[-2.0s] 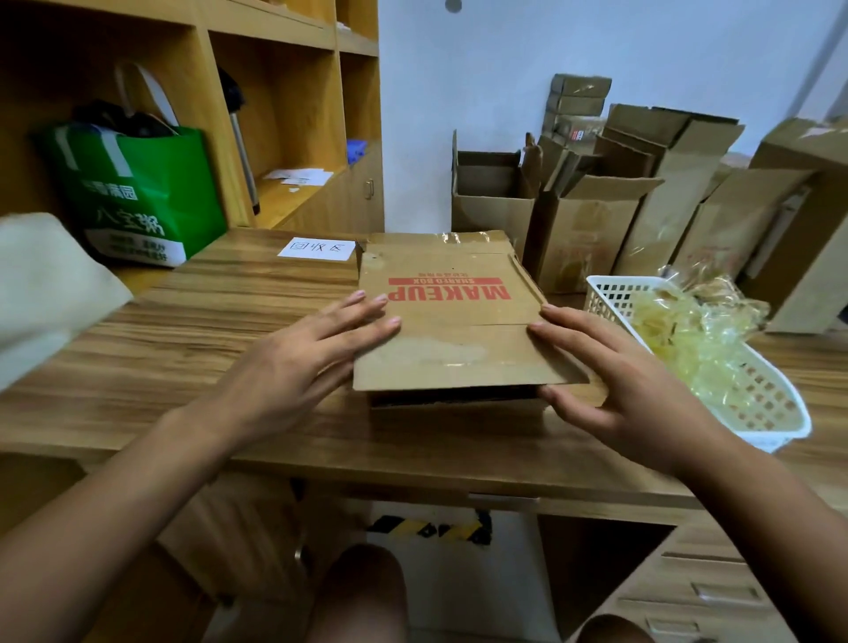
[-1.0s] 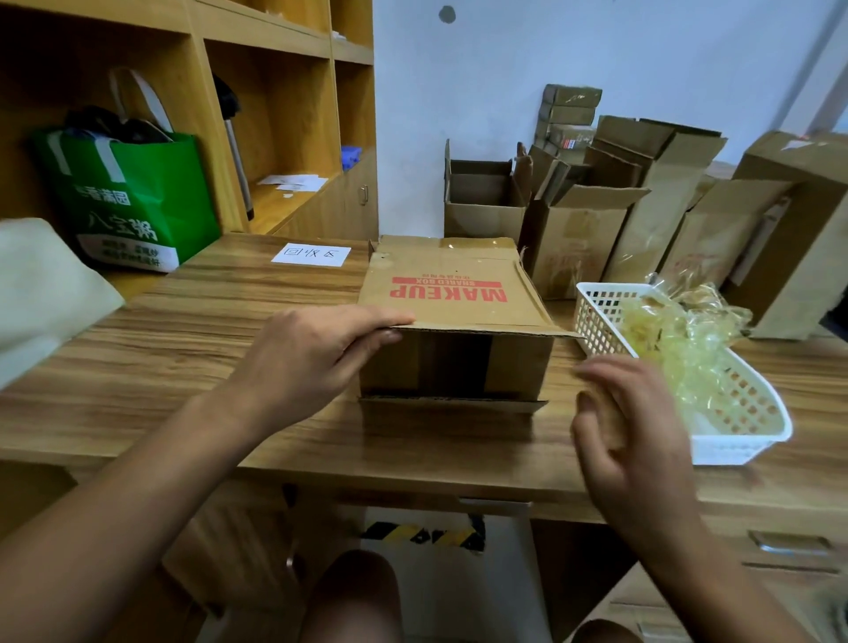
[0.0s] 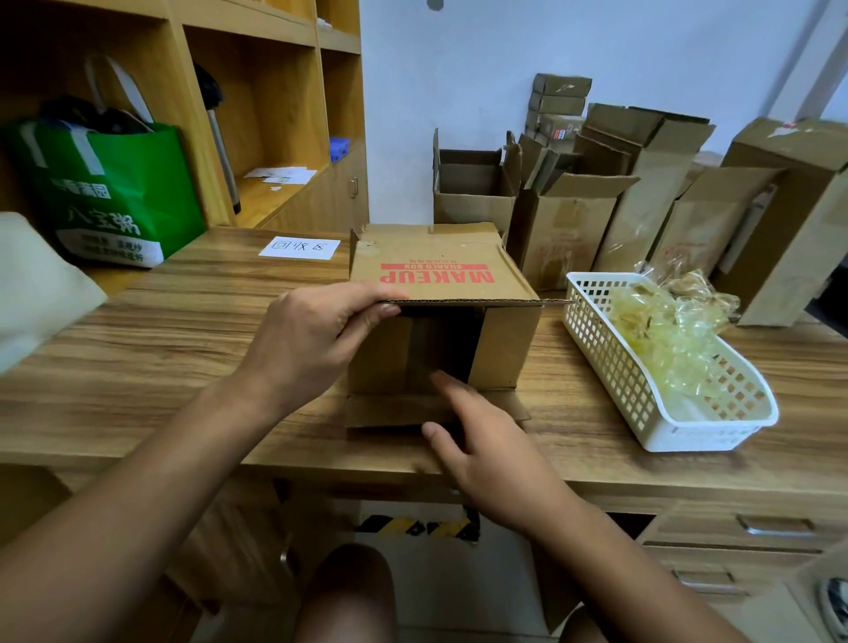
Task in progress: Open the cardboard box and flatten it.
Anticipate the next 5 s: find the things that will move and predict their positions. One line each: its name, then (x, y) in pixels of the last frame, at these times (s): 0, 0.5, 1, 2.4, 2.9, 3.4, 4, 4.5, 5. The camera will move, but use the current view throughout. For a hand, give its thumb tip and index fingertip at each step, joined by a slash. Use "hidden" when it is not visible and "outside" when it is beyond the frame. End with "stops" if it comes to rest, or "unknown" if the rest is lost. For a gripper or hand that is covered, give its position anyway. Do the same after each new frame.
brown MAKEUP cardboard box: (440, 318) (437, 320) (435, 315) (456, 326) (449, 359) (427, 372) (427, 373) (418, 376) (374, 342)
left hand: (389, 305)/(402, 286) (387, 305)/(402, 287) (385, 334)/(381, 289) (398, 379)/(400, 322) (380, 375)/(397, 356) (386, 410)/(388, 371) (373, 398)/(365, 353) (370, 401)/(355, 351) (271, 343)/(252, 302)
right hand: (422, 420)/(427, 363) (398, 415)/(390, 370) (372, 438)/(352, 382) (535, 431)/(520, 398) (595, 390)/(575, 347) (501, 393)/(505, 358) (503, 396)/(508, 358) (495, 401)/(502, 364) (464, 340)/(489, 314)

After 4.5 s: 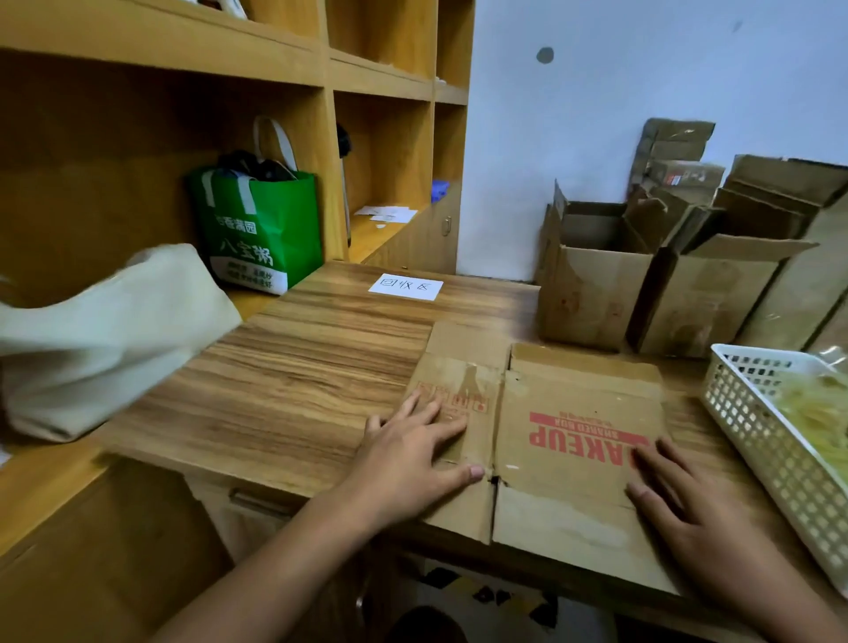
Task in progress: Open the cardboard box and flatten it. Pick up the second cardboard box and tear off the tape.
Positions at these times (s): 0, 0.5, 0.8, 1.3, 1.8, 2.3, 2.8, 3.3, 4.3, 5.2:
brown MAKEUP cardboard box: (537, 444) (497, 404) (432, 366) (352, 337) (351, 342) (353, 342) (354, 336) (343, 321) stops
brown MAKEUP cardboard box with white label: (594, 274) (594, 274) (594, 274) (594, 274) (594, 274) (594, 274) (594, 274) (594, 274) (594, 274) (584, 331)
left hand: (484, 465)/(467, 406) (395, 391)/(378, 346) (329, 363)/(310, 315) (278, 331)/(275, 305) (278, 331)/(300, 319) (305, 341)/(311, 322) (304, 333)/(311, 315) (410, 352)/(424, 333) (515, 472)/(531, 443) (508, 466)/(524, 441)
right hand: (626, 489)/(632, 443) (600, 416)/(623, 386) (527, 354)/(555, 316) (421, 333)/(422, 325) (410, 338)/(418, 338) (386, 348)/(402, 325) (390, 333)/(402, 318) (508, 363)/(501, 339) (615, 279)/(623, 230) (618, 319)/(599, 299)

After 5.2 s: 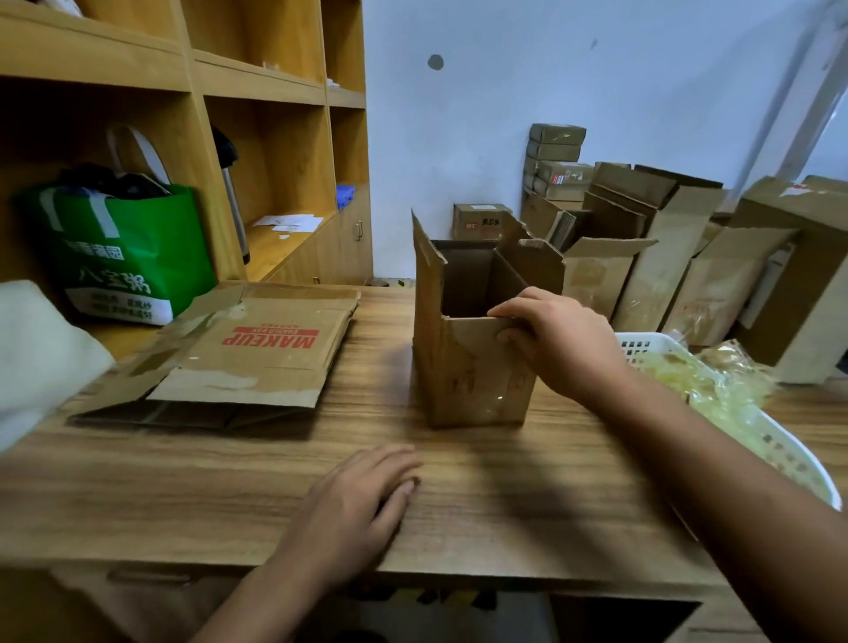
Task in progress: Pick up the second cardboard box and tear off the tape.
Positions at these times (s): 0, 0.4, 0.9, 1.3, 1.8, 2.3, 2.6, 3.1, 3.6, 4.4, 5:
brown MAKEUP cardboard box with white label: (477, 338) (458, 378) (434, 388) (438, 404) stops
left hand: (416, 484)/(430, 454) (428, 467)/(439, 399) (492, 432)/(508, 377) (495, 389)/(510, 371) (490, 391)/(510, 370) (492, 391)/(510, 370) stops
right hand: (503, 325)/(486, 307) (552, 391)/(536, 364) (542, 406)/(528, 377) (557, 434)/(546, 403) (553, 438)/(549, 412) (550, 438)/(542, 421) (546, 432)/(549, 413) (546, 433)/(544, 420) (551, 426)/(548, 410) (550, 427)/(543, 413) (552, 429)/(545, 419)

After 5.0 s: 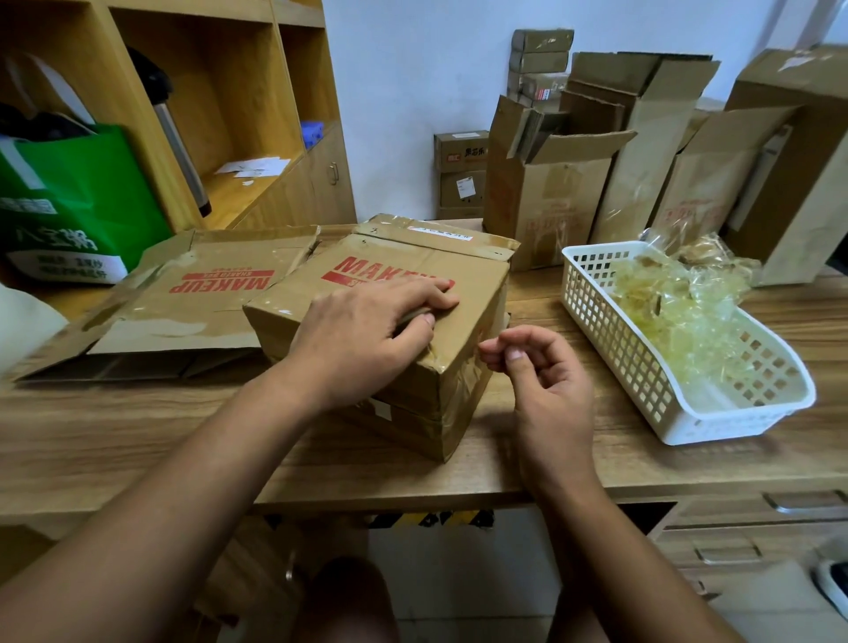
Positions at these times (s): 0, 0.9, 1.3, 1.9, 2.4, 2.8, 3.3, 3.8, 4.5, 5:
strip of clear packing tape: hidden (468, 364) (468, 364) (479, 350) (487, 374) (472, 373) (473, 397) (481, 393) (498, 396) (502, 396)
left hand: (434, 311)/(458, 290) (435, 309)/(459, 289) (434, 311)/(458, 290) (434, 310)/(458, 287) (429, 307)/(459, 287) (432, 306)/(460, 285) (428, 302)/(459, 288) (442, 295)/(458, 284) (488, 356)/(486, 278) (499, 351)/(486, 275)
right hand: (514, 346)/(503, 335) (482, 339)/(501, 322) (481, 333)/(498, 319) (483, 344)/(496, 323) (498, 385)/(495, 370) (473, 378)/(477, 347) (483, 415)/(479, 417) (482, 404)/(504, 398) (510, 407)/(508, 396) (502, 396)/(532, 358)

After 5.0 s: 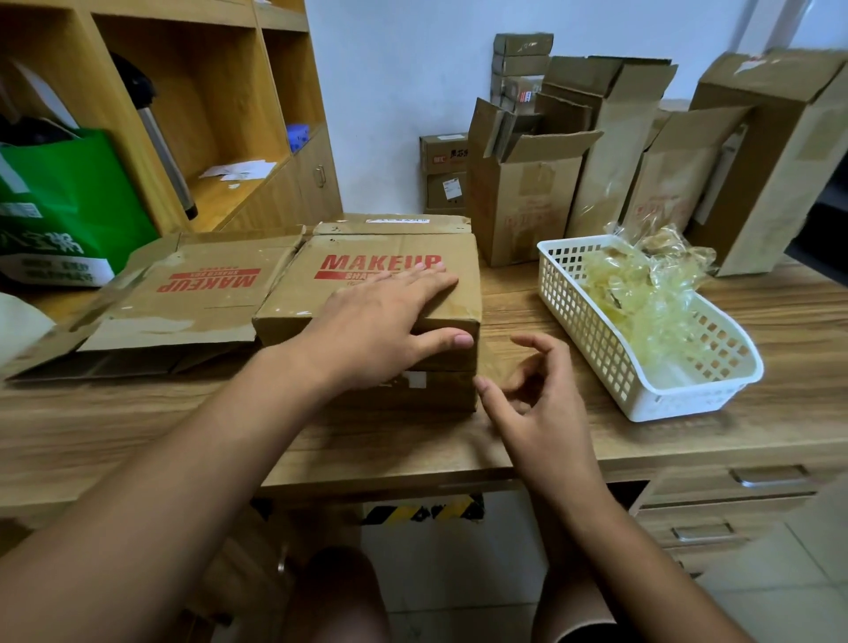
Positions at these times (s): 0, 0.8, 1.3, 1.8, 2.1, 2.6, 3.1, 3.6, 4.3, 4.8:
brown MAKEUP cardboard box with white label: (374, 312) (388, 302) (389, 302) (395, 310) (396, 310) (396, 311) (396, 309) (403, 310) (410, 308) (410, 303)
strip of clear packing tape: (477, 379) (490, 371) (461, 373) (490, 356) (495, 359) (464, 362) (413, 382) (483, 371) (469, 370) (397, 403)
left hand: (472, 335)/(461, 267) (456, 316)/(451, 261) (459, 315)/(449, 259) (417, 336)/(433, 264) (427, 325)/(433, 258) (431, 323)/(433, 258) (435, 319)/(432, 257) (423, 334)/(420, 266) (433, 319)/(424, 261) (435, 318)/(424, 263)
right hand: (477, 379)/(504, 343) (497, 391)/(491, 387) (457, 405)/(449, 390) (500, 366)/(510, 370) (497, 377)/(498, 375) (461, 386)/(457, 389) (400, 419)/(398, 416) (468, 375)/(469, 360) (462, 386)/(451, 384) (388, 432)/(382, 439)

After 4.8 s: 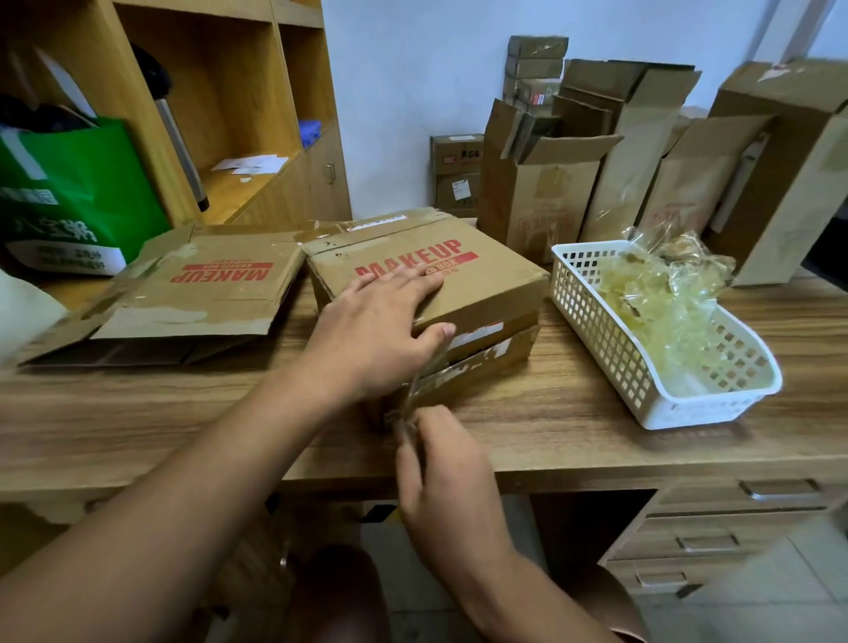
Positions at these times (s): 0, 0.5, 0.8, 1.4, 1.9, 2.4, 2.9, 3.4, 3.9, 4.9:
brown MAKEUP cardboard box with white label: (427, 302) (427, 308) (429, 307) (425, 304) (435, 305) (430, 305) (429, 304) (425, 304) (417, 298) (393, 307)
strip of clear packing tape: (411, 402) (487, 353) (485, 360) (440, 378) (478, 376) (488, 373) (474, 399) (505, 374) (483, 408) (511, 385)
left hand: (451, 318)/(442, 262) (425, 373)/(443, 276) (411, 412)/(444, 277) (419, 404)/(442, 272) (402, 410)/(455, 278) (430, 396)/(463, 275) (441, 393)/(471, 275) (447, 374)/(467, 271) (474, 354)/(473, 260) (451, 324)/(444, 265)
right hand: (402, 431)/(395, 437) (506, 355)/(523, 391) (502, 357)/(520, 382) (444, 397)/(450, 414) (441, 394)/(476, 357) (477, 380)/(489, 383) (449, 403)/(474, 404) (488, 377)/(491, 362) (460, 411)/(478, 422) (491, 385)/(497, 375)

